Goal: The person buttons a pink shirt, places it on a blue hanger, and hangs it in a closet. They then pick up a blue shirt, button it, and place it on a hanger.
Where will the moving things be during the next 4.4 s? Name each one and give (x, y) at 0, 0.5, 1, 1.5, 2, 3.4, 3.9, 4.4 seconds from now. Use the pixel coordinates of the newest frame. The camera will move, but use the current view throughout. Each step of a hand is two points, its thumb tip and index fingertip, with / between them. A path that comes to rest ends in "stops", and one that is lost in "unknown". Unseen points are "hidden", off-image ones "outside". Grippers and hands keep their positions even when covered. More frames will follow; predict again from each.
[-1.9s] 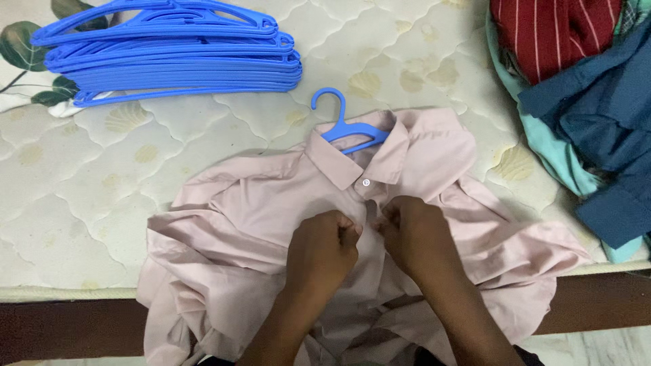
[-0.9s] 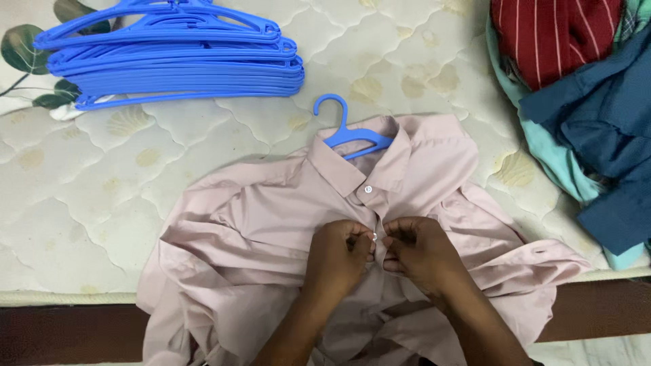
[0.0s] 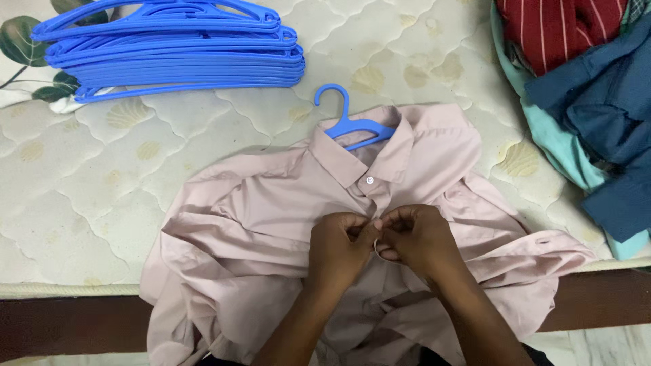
pink button-up shirt: (358, 239) (357, 235) (356, 232) (356, 234) (356, 235) (362, 240) (359, 243) (352, 252)
blue plastic hanger: (350, 125) (350, 125) (350, 125) (350, 125) (350, 125) (350, 125) (355, 115) (344, 88)
left hand: (380, 221)/(376, 234) (372, 218)/(365, 230) (371, 216)/(365, 213) (371, 222)/(350, 205) (370, 223)/(349, 209) (296, 181)/(289, 161) (267, 176)/(269, 152) (221, 144)/(205, 123)
right hand: (378, 230)/(379, 230) (377, 229)/(378, 231) (377, 222)/(379, 227) (379, 225)/(380, 230) (382, 225)/(383, 229) (428, 178)/(421, 158) (432, 165)/(456, 128) (467, 143)/(490, 126)

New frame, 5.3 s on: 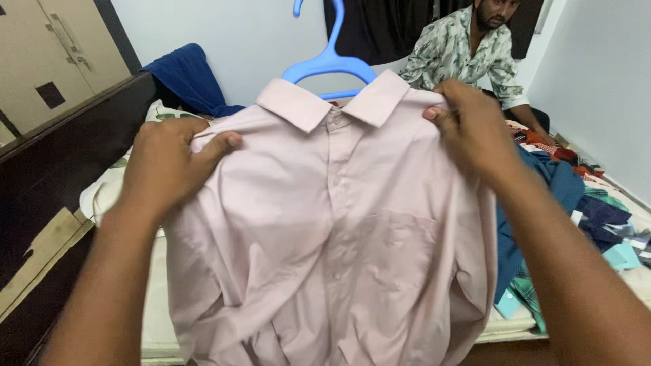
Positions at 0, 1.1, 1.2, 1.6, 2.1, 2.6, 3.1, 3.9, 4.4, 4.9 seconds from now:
pink button-up shirt: (334, 234) (342, 297) (338, 297) (340, 294) stops
blue plastic hanger: (330, 63) (326, 207) (324, 209) (329, 219) stops
left hand: (244, 140)/(218, 134) (288, 243)/(282, 235) (286, 241)/(279, 230) (335, 280)/(333, 277) (344, 282)/(342, 281) (345, 284)/(345, 286) stops
right hand: (426, 110)/(439, 98) (388, 222)/(378, 211) (381, 225)/(372, 211) (348, 280)/(348, 278) (352, 288)/(353, 284) (359, 285)/(360, 283) (356, 290)/(356, 289) (359, 288)/(357, 288) (356, 292)/(356, 291) (355, 291)/(353, 290)

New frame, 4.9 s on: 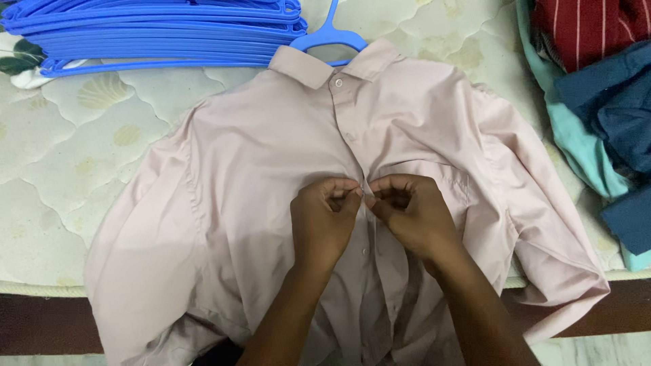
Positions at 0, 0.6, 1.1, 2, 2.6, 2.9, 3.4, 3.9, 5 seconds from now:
left hand: (358, 191)/(357, 186) (367, 189)/(360, 187) (359, 192)/(348, 176) (355, 190)/(335, 176) (354, 190)/(337, 177) (355, 193)/(339, 178) (350, 195)/(339, 178) (353, 190)/(344, 179) (356, 214)/(343, 223)
right hand: (368, 201)/(364, 195) (369, 201)/(362, 198) (370, 198)/(365, 197) (364, 195)/(362, 200) (365, 195)/(364, 200) (366, 196)/(365, 200) (366, 195)/(367, 199) (368, 180)/(361, 199) (370, 241)/(373, 236)

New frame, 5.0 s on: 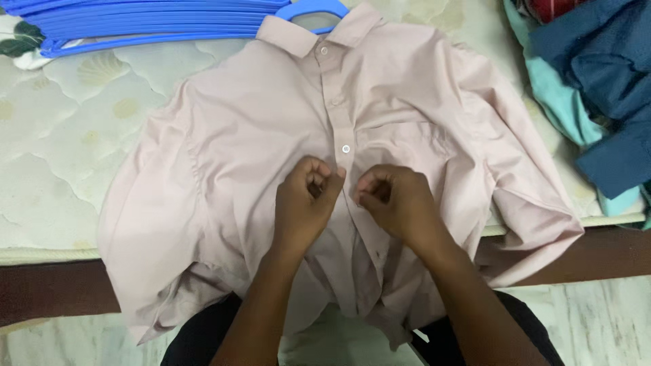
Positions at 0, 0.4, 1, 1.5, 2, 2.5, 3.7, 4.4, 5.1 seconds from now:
left hand: (342, 169)/(330, 178) (358, 208)/(350, 201) (363, 209)/(357, 212) (364, 204)/(365, 212) (364, 205)/(367, 213) (364, 203)/(366, 211) (367, 204)/(367, 209) (365, 199)/(360, 204) (364, 246)/(351, 245)
right hand: (357, 195)/(359, 191) (375, 207)/(380, 192) (386, 211)/(381, 203) (381, 211)/(379, 206) (380, 215)/(378, 208) (377, 228)/(371, 215) (375, 204)/(375, 208) (383, 214)/(378, 211) (389, 259)/(400, 248)

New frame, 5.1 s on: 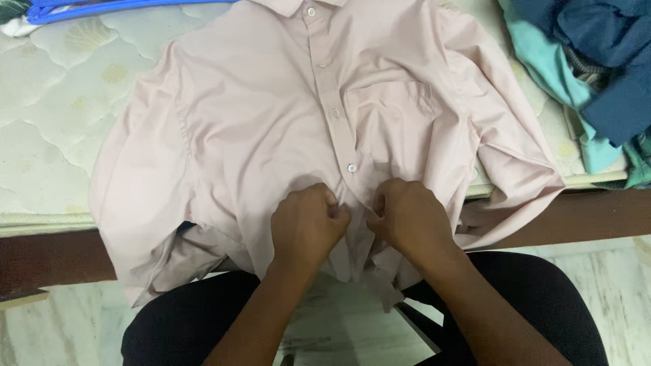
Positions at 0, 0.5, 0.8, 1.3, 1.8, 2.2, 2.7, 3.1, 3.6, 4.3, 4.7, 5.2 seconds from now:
left hand: (346, 210)/(333, 209) (337, 204)/(334, 205) (341, 210)/(341, 206) (355, 222)/(354, 215) (355, 224)/(350, 220) (361, 221)/(355, 219) (362, 220)/(361, 216) (362, 218)/(360, 214) (361, 218)/(356, 212) (368, 216)/(356, 221) (362, 212)/(356, 226) (362, 214)/(356, 218)
right hand: (371, 222)/(381, 212) (384, 218)/(382, 210) (378, 221)/(374, 216) (370, 227)/(376, 222) (373, 226)/(376, 222) (372, 223)/(376, 223) (374, 226)/(380, 230) (375, 225)/(370, 221) (371, 228)/(372, 227) (373, 223)/(375, 220) stops

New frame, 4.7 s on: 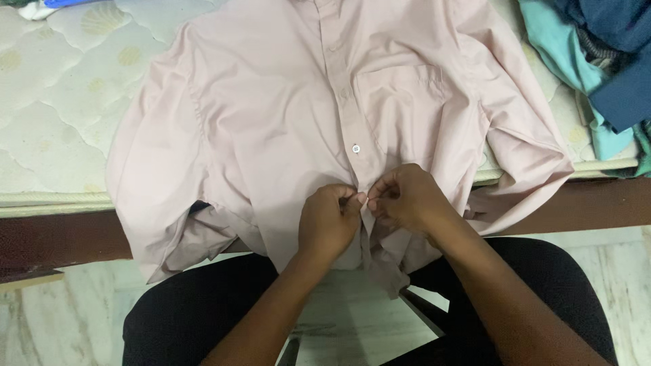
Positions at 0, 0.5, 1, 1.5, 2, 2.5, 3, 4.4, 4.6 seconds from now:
left hand: (366, 194)/(359, 208) (365, 196)/(360, 201) (360, 194)/(358, 200) (361, 193)/(357, 199) (362, 196)/(366, 205) (368, 199)/(363, 199) (363, 197)/(366, 211) (373, 194)/(371, 201) (367, 184)/(362, 193)
right hand: (371, 205)/(374, 206) (375, 204)/(376, 205) (370, 198)/(374, 204) (375, 197)/(376, 198) (372, 202)/(371, 202) (380, 196)/(382, 195) (374, 193)/(372, 196) (374, 196)/(374, 196) (376, 189)/(375, 189)

